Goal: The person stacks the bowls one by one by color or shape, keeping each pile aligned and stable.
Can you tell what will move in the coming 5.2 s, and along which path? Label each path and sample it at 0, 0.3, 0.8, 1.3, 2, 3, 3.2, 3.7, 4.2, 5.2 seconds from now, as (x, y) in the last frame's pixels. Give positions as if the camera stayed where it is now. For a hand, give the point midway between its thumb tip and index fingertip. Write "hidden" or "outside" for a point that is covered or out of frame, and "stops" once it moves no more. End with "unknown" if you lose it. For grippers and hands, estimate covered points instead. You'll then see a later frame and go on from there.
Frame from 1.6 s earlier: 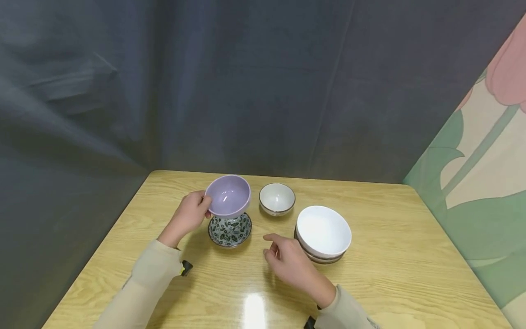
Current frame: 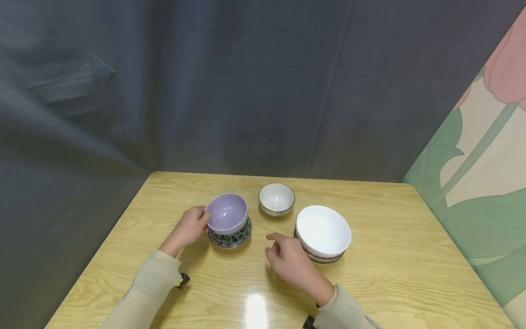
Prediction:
purple bowl: (227, 214) (229, 218) (235, 223) (243, 228) (248, 231) stops
leaf-patterned bowl: (230, 237) (230, 237) (237, 244) (245, 250) (248, 254) stops
left hand: (215, 218) (218, 222) (224, 226) (232, 229) (238, 226) (238, 232) (238, 232) (238, 230) (240, 221) (240, 221)
right hand: (273, 242) (274, 241) (274, 239) (276, 233) (272, 229) (274, 231) (274, 230) (273, 226) stops

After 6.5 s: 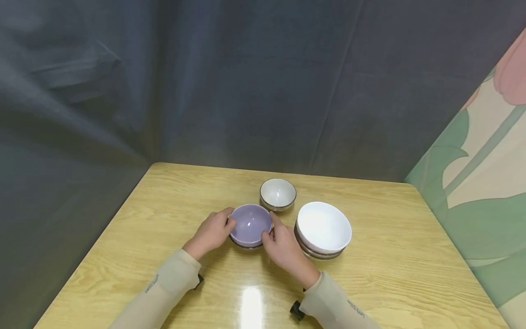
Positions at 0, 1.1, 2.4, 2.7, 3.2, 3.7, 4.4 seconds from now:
right hand: (274, 220) (274, 218) (274, 219) (274, 219) (274, 218) (270, 218) (279, 169)

